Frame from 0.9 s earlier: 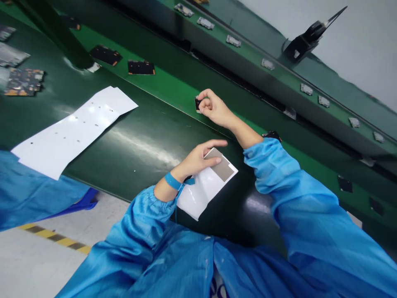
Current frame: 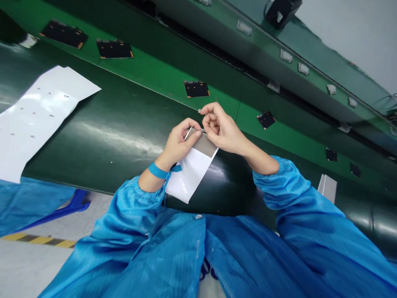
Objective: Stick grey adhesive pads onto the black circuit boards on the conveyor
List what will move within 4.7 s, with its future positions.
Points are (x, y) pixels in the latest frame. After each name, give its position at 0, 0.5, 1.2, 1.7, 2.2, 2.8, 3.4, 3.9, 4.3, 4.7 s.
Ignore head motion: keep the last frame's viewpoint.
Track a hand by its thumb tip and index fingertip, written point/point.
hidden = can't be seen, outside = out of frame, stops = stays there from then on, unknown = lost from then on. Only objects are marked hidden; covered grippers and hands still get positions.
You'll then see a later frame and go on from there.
left hand: (206, 133)/(198, 133) (203, 132)/(196, 133) (202, 132)/(195, 133) (201, 133)/(195, 133) (200, 132)/(197, 134) (198, 131)/(196, 133) (198, 129)/(196, 132) (199, 129)/(195, 131) (190, 124)/(186, 126) (190, 123)/(186, 123)
right hand: (202, 132)/(201, 117) (199, 102)/(197, 87) (205, 104)/(202, 97) (210, 109)/(212, 97) (159, 76)/(162, 77) (162, 88)/(163, 86) (175, 92)/(175, 91) (183, 98)/(183, 95) (185, 115)/(190, 114) (186, 121)/(191, 120)

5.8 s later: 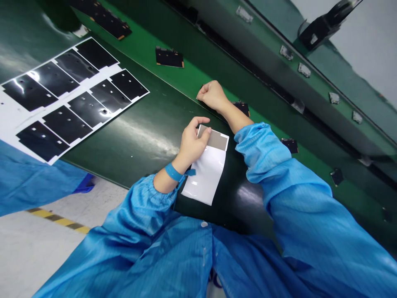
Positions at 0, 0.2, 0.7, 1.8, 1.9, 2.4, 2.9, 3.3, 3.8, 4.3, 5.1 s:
white backing sheet with grey adhesive pads: (206, 165) (205, 165) (204, 164) (206, 168) (206, 169) (206, 168) (206, 167) (207, 167) (206, 169) (203, 176) (204, 174)
left hand: (212, 130)/(209, 123) (212, 129)/(209, 122) (211, 128)/(204, 119) (220, 142)/(213, 144) (222, 141)/(214, 144) (222, 133)/(210, 145) (221, 134)/(208, 145) (222, 135)/(210, 145) (223, 136)/(211, 146) (221, 143)/(211, 151) (222, 142)/(213, 150)
right hand: (198, 99)/(199, 99) (201, 101)/(202, 101) (206, 105)/(214, 110) (220, 136)/(221, 130) (220, 137)/(221, 131) (219, 129)/(221, 123) (200, 94)/(199, 87) (207, 99)/(204, 93) (212, 103)/(216, 94) (175, 77)/(175, 69) (195, 95)/(197, 95)

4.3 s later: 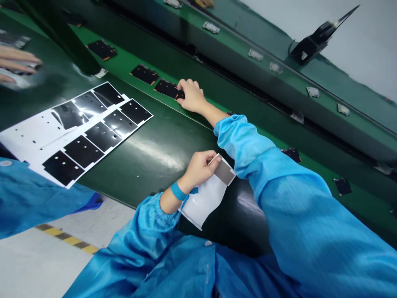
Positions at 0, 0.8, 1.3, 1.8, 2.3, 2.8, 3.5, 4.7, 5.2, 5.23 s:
right hand: (178, 99)/(178, 93) (197, 113)/(199, 113) (204, 116)/(204, 118) (213, 122)/(220, 123) (222, 152)/(222, 156) (221, 153)/(220, 148) (214, 129)/(219, 124) (219, 123)/(219, 115) (210, 115)/(212, 115) (209, 115)/(211, 115)

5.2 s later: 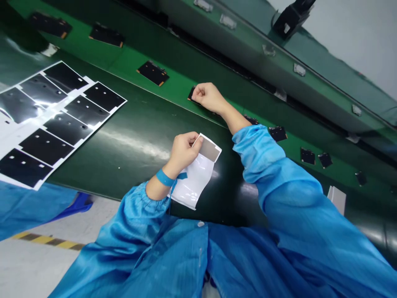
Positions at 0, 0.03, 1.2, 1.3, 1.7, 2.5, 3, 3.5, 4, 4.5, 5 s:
left hand: (205, 139)/(199, 148) (205, 139)/(199, 148) (201, 135)/(195, 144) (199, 132)/(193, 143) (207, 141)/(202, 142) (210, 147)/(202, 150) (210, 144)/(203, 149) (211, 144)/(205, 148) (212, 146)/(206, 150) (213, 147)/(210, 151) (213, 146)/(209, 151)
right hand: (193, 99)/(195, 98) (192, 99)/(194, 99) (203, 107)/(211, 106) (205, 121)/(211, 123) (216, 142)/(215, 141) (220, 146)/(220, 150) (219, 135)/(219, 127) (197, 98)/(198, 85) (204, 102)/(204, 89) (191, 88)/(193, 85) (187, 88)/(186, 88)

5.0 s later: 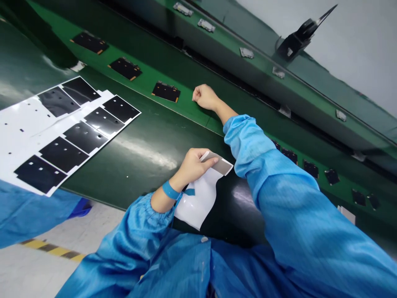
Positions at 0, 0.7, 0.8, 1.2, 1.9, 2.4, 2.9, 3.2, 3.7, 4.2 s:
white backing sheet with grey adhesive pads: (201, 190) (200, 183) (201, 181) (201, 184) stops
left hand: (220, 159)/(216, 163) (211, 150)/(207, 153) (210, 149)/(207, 151) (213, 153)/(208, 157) (212, 150)/(205, 159) (214, 150)/(205, 160) (214, 151)/(208, 159) (215, 151)/(210, 158) (214, 151)/(208, 159) (213, 151)/(206, 160)
right hand: (196, 101)/(195, 101) (205, 114)/(213, 118) (214, 136)/(215, 140) (214, 150)/(214, 155) (215, 145)/(209, 142) (192, 114)/(186, 98) (197, 113)/(194, 99) (202, 115)/(200, 103) (206, 117)/(208, 107) (183, 102)/(183, 102)

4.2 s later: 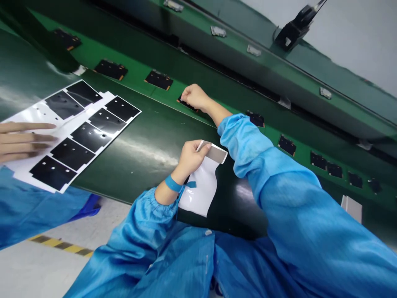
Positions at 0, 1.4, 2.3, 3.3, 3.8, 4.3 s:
left hand: (213, 144)/(206, 154) (205, 140)/(201, 149) (209, 142)/(202, 152) (208, 140)/(195, 154) (208, 141)/(199, 154) (209, 141)/(201, 155)
right hand: (181, 99)/(181, 99) (206, 131)/(209, 134) (214, 138)/(214, 141) (202, 103)/(201, 89) (203, 107)/(200, 97) (207, 112)/(205, 102)

